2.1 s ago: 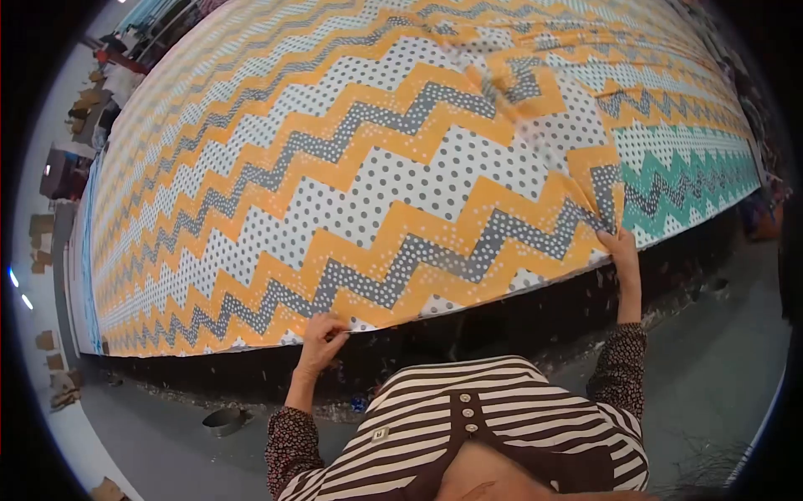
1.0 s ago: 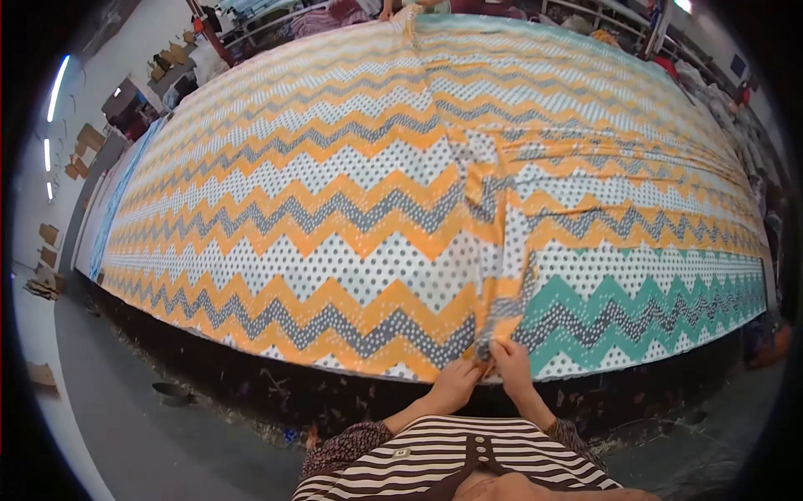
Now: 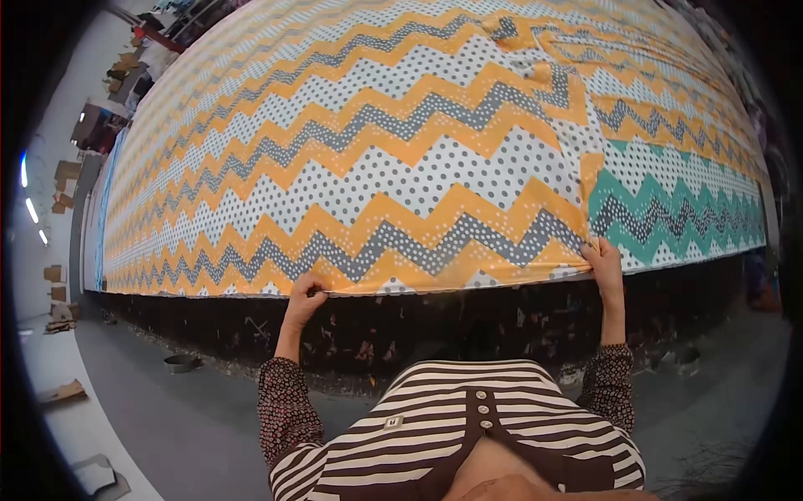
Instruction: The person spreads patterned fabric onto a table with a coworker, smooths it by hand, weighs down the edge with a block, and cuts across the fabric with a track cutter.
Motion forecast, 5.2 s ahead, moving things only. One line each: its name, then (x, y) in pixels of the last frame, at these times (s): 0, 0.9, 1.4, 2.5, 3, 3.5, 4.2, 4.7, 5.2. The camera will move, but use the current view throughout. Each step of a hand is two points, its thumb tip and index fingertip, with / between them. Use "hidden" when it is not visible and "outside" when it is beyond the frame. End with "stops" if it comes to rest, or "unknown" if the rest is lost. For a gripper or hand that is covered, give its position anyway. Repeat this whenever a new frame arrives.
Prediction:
orange chevron fabric sheet: (376, 157) (473, 105) (589, 144) (612, 101) (711, 147) (716, 178) (721, 153) (752, 157) (752, 182)
left hand: (324, 295)/(324, 291) (550, 282)/(554, 268) (543, 283)/(547, 275) (689, 271)/(690, 258) (689, 265)/(689, 256) (680, 267)/(682, 261) (746, 249)/(748, 244) stops
right hand: (584, 247)/(585, 249) (573, 218)/(565, 217) (725, 212)/(717, 200) (700, 234)/(696, 235) (780, 205)/(774, 193) (747, 242)/(746, 243) (749, 238)/(749, 239) unknown

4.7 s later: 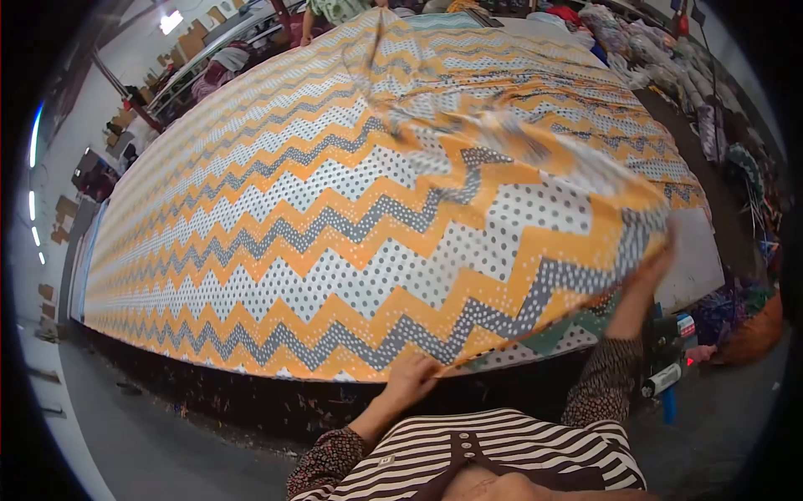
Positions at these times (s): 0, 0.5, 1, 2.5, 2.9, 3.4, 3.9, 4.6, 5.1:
orange chevron fabric sheet: (364, 207) (498, 238) (516, 232) (597, 204) (612, 224) (613, 227) (596, 226) (628, 217) (610, 221)
left hand: (435, 377)/(435, 367) (437, 377)/(435, 373) (448, 381)/(444, 374) (579, 353)/(582, 344) (578, 351)/(580, 344) (577, 353)/(575, 349) (525, 362)/(528, 358) (635, 323)/(641, 316) (633, 343)/(640, 323)
right hand: (666, 222)/(648, 202) (640, 301)/(642, 298) (634, 306)/(645, 301) (695, 252)/(694, 253) (694, 285)/(694, 286) (683, 299)/(682, 298) (679, 302)/(677, 300) (676, 305)/(676, 304) (686, 347)/(684, 349)

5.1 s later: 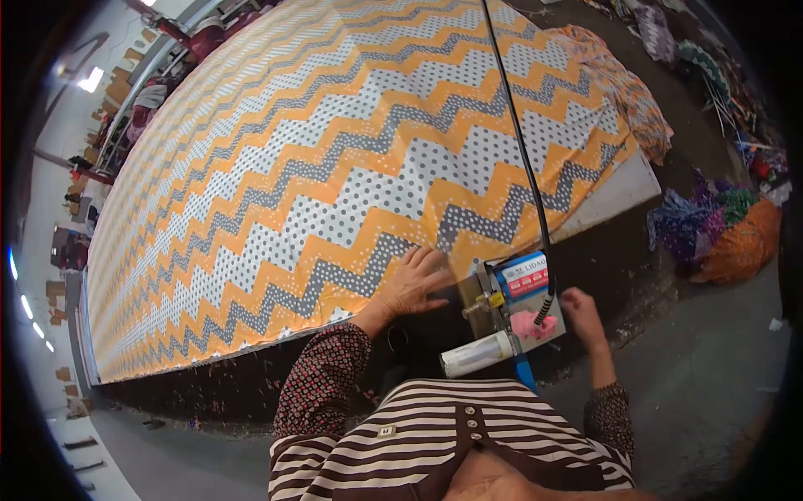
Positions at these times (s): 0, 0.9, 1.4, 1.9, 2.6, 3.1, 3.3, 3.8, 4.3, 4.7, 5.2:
orange chevron fabric sheet: (333, 175) (205, 188) stops
orange chevron fabric length: hidden hidden (483, 78) (468, 67) (447, 53) (450, 58) (459, 58) (482, 63) (444, 34) (385, 34) (348, 81)
track cutter with blue handle: (514, 313) (497, 286) (310, 45) (212, 4) (212, 4) (212, 4) (212, 4) (331, 67) (380, 194) (447, 328) (479, 328)
left hand: (444, 301)/(448, 275) (442, 300)/(448, 271) (435, 293)/(441, 269) (435, 283)/(444, 270) (437, 303)/(451, 267) (436, 299)/(442, 280) (431, 304)/(437, 296) (353, 92)/(345, 77) (418, 236)/(421, 214) (444, 369)/(457, 351) (362, 193)/(378, 193)
right hand: (563, 297)/(562, 300) (511, 364)/(514, 351) (393, 73)/(411, 69) (514, 191)/(523, 188) (478, 191)/(483, 196) (483, 187)/(488, 187) (508, 169)/(512, 168) (511, 179)/(518, 180) (528, 130)/(529, 132) (475, 112)/(474, 117) (440, 214)/(445, 219)

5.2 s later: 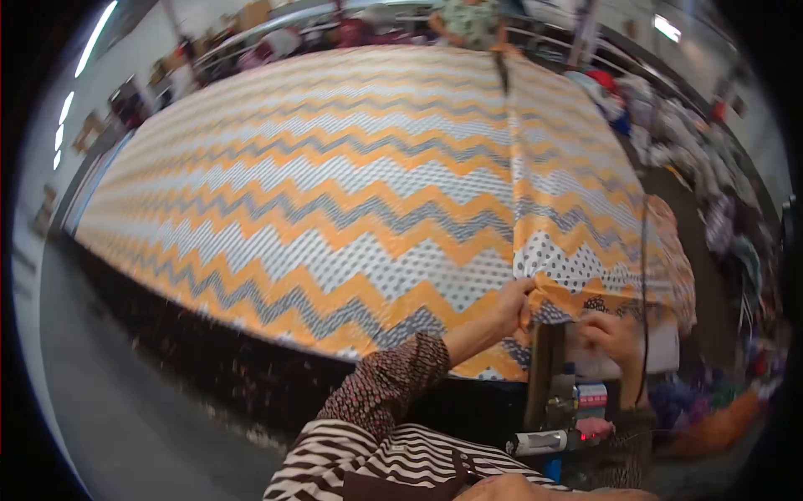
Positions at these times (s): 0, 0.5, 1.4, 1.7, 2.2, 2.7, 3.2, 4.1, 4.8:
orange chevron fabric length: (583, 200) (403, 199) (183, 190) (123, 205) (133, 176) (107, 188) (95, 193) (75, 205) (70, 200)
left hand: (532, 283)/(542, 290) (365, 308)/(381, 297) (158, 279)/(151, 271) (144, 292)/(143, 286) (112, 296)/(112, 292) (112, 340)/(114, 342) (91, 289)/(92, 289) (81, 286)/(82, 288) (72, 228)/(71, 224)
right hand: (584, 329)/(582, 334) (478, 356)/(490, 308) (192, 228)/(191, 231) (132, 241)/(130, 237) (143, 207)/(147, 201) (117, 207)/(118, 205) (102, 206)/(105, 203) (81, 210)/(81, 209) (75, 215)/(75, 215)

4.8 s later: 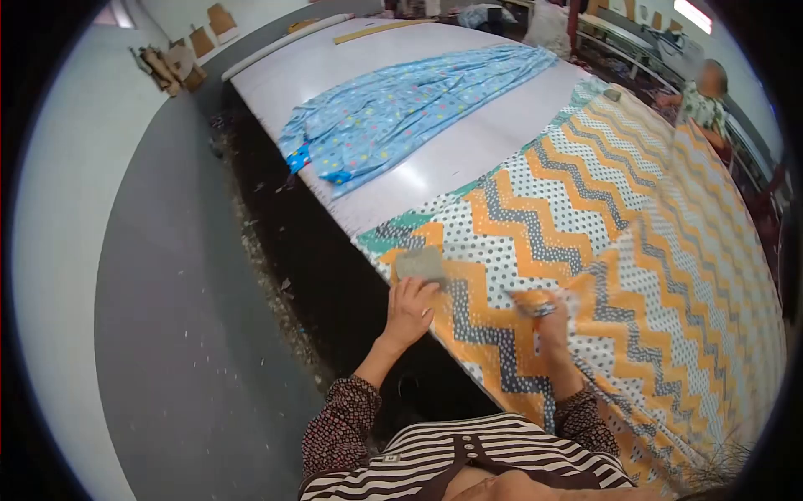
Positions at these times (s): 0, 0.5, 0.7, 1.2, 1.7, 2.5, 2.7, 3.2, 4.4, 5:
orange chevron fabric length: (684, 301) (643, 238) (633, 241) (652, 284) (694, 359) (657, 335) (623, 299) (584, 228) (563, 286) (554, 274)
grey weight block: (419, 266) (406, 242) (363, 202) (349, 203) stops
left hand: (431, 310)/(433, 287) (401, 250)/(399, 220) (361, 206)/(355, 187) (490, 330)/(503, 319) (496, 300)/(514, 305) (469, 327)/(478, 331) (447, 285)/(460, 284) (417, 161)/(425, 169) (403, 269)/(408, 263) (396, 263)/(391, 250)
right hand: (533, 299)/(526, 293) (517, 303)/(524, 294) (520, 296)/(532, 291) (500, 310)/(515, 302) (659, 453)/(658, 443) (515, 354)/(523, 334) (631, 387)/(627, 376) (705, 373)/(707, 366) (565, 435)/(564, 434) (572, 442)/(576, 439)

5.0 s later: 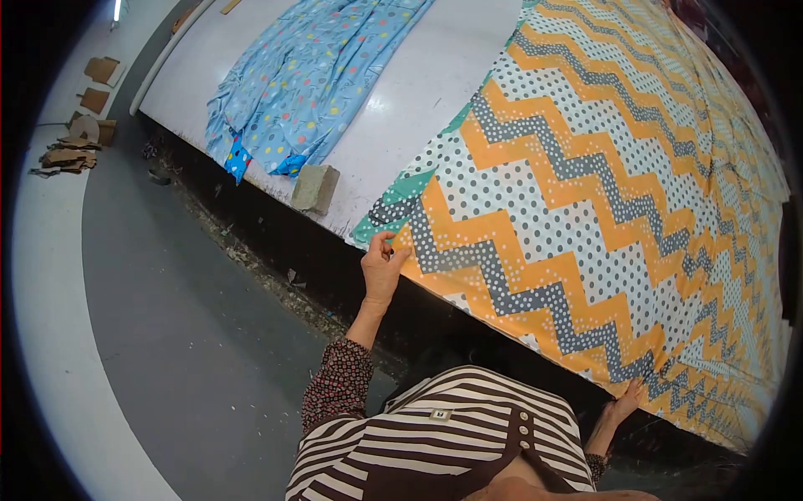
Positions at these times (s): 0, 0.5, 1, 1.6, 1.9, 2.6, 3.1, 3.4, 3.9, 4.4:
orange chevron fabric length: (602, 213) (590, 214) (596, 209) (628, 250) (664, 280) (705, 330) (724, 311) (739, 334) (738, 384) (739, 377)
grey weight block: (315, 189) (315, 189) (320, 181) (498, 286) (492, 292) stops
left hand: (407, 251)/(393, 238) (377, 249)/(371, 236) (328, 190)/(306, 166) (503, 316)/(515, 278) (601, 367)/(616, 351) (599, 390)/(610, 385) (664, 411)/(666, 403) (662, 427)/(673, 417) (659, 419)/(665, 414) (670, 414)/(669, 414)
right hand: (636, 380)/(639, 374) (637, 373)/(638, 369) (636, 373)/(638, 373) (633, 375)/(633, 372) (632, 378)/(628, 379) (697, 421)/(698, 414) (680, 419)/(681, 421) (706, 403)/(715, 386) (734, 436)/(735, 430) (712, 432)/(711, 433)

